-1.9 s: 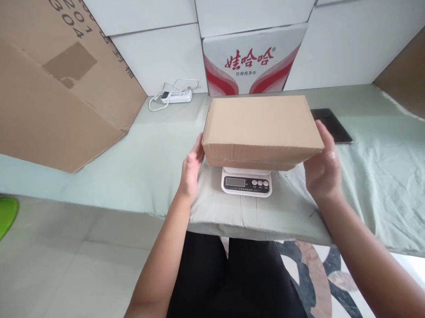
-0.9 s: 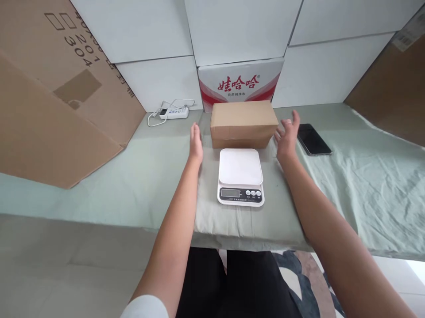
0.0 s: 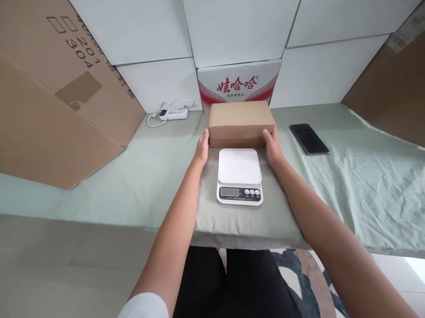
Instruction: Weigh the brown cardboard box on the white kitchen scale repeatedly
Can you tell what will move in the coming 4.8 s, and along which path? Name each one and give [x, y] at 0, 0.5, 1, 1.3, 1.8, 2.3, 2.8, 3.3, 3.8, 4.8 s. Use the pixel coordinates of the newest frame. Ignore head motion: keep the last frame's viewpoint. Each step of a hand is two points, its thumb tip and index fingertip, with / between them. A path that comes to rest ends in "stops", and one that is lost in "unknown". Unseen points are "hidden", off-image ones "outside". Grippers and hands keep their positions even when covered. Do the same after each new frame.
small brown cardboard box: [240, 124] [255, 142] [248, 145] [248, 145] [249, 145] [243, 109] [241, 125] [240, 125] [245, 117] [248, 149]
left hand: [205, 126]/[217, 126] [196, 173]/[215, 151] [190, 171]/[202, 147] [175, 167]/[186, 145] [190, 171]/[209, 151] [192, 117]/[210, 115] [197, 124]/[208, 124] [199, 125]/[210, 123] [209, 127]/[215, 121] [192, 170]/[200, 148]
right hand: [262, 130]/[261, 115] [286, 172]/[305, 133] [298, 165]/[308, 132] [316, 158]/[323, 131] unknown

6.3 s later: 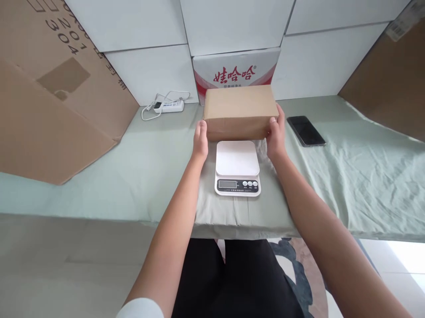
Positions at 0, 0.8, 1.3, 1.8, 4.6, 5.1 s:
left hand: [201, 118]/[210, 119] [167, 119]/[172, 117] [192, 118]/[202, 118] [204, 121]/[212, 119] [200, 118]/[211, 119] [205, 119]/[215, 120]
right hand: [270, 120]/[271, 103] [290, 113]/[295, 106] [273, 119]/[270, 110] unknown

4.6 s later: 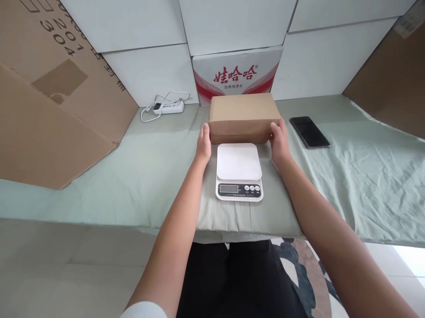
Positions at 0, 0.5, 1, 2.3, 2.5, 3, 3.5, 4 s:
small brown cardboard box: [244, 118] [243, 118] [243, 116] [250, 140] [250, 102] [242, 115] stops

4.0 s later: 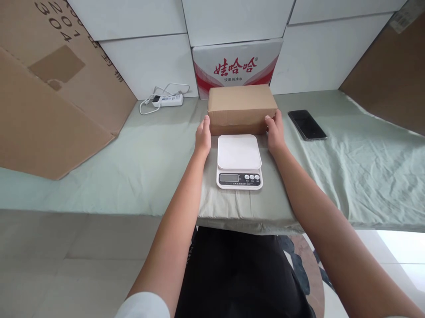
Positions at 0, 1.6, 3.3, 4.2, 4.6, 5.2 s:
small brown cardboard box: [242, 110] [244, 104] [243, 89] [242, 110] [242, 109] [249, 126]
left hand: [205, 113]/[215, 115] [205, 114]/[214, 110] [200, 102]/[212, 100] [195, 110]/[199, 110] unknown
right hand: [264, 115]/[265, 110] [267, 113]/[266, 101] [277, 104]/[282, 79] [269, 113]/[275, 102] [265, 114]/[266, 101] [282, 144]/[291, 115]

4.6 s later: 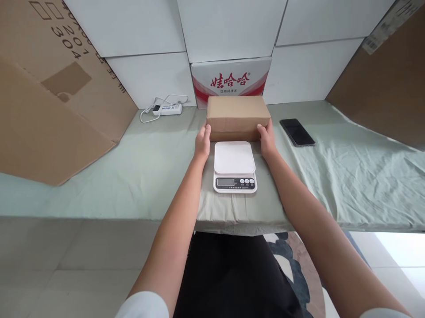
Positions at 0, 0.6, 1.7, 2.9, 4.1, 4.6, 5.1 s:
small brown cardboard box: [237, 118] [243, 134] [247, 99] [236, 120] [247, 114] [244, 139] [246, 132]
right hand: [257, 124]/[258, 112] [272, 150]/[280, 125] [288, 125]/[295, 93] [267, 121]/[271, 110] [273, 133]/[279, 107] [277, 156]/[282, 132] [296, 138]/[278, 123]

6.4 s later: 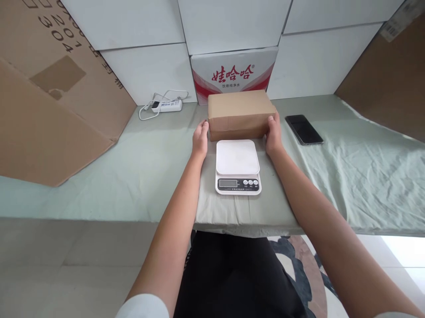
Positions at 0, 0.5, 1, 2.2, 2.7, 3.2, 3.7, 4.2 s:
small brown cardboard box: [241, 115] [240, 115] [241, 115] [248, 136] [249, 137] [254, 102] [237, 114] [240, 117]
left hand: [207, 119]/[210, 119] [210, 120]/[215, 122] [211, 121]/[216, 123] [209, 159]/[204, 140] [212, 159]/[212, 141] [204, 123]/[211, 117] [212, 121]/[214, 123] [215, 126]/[217, 123]

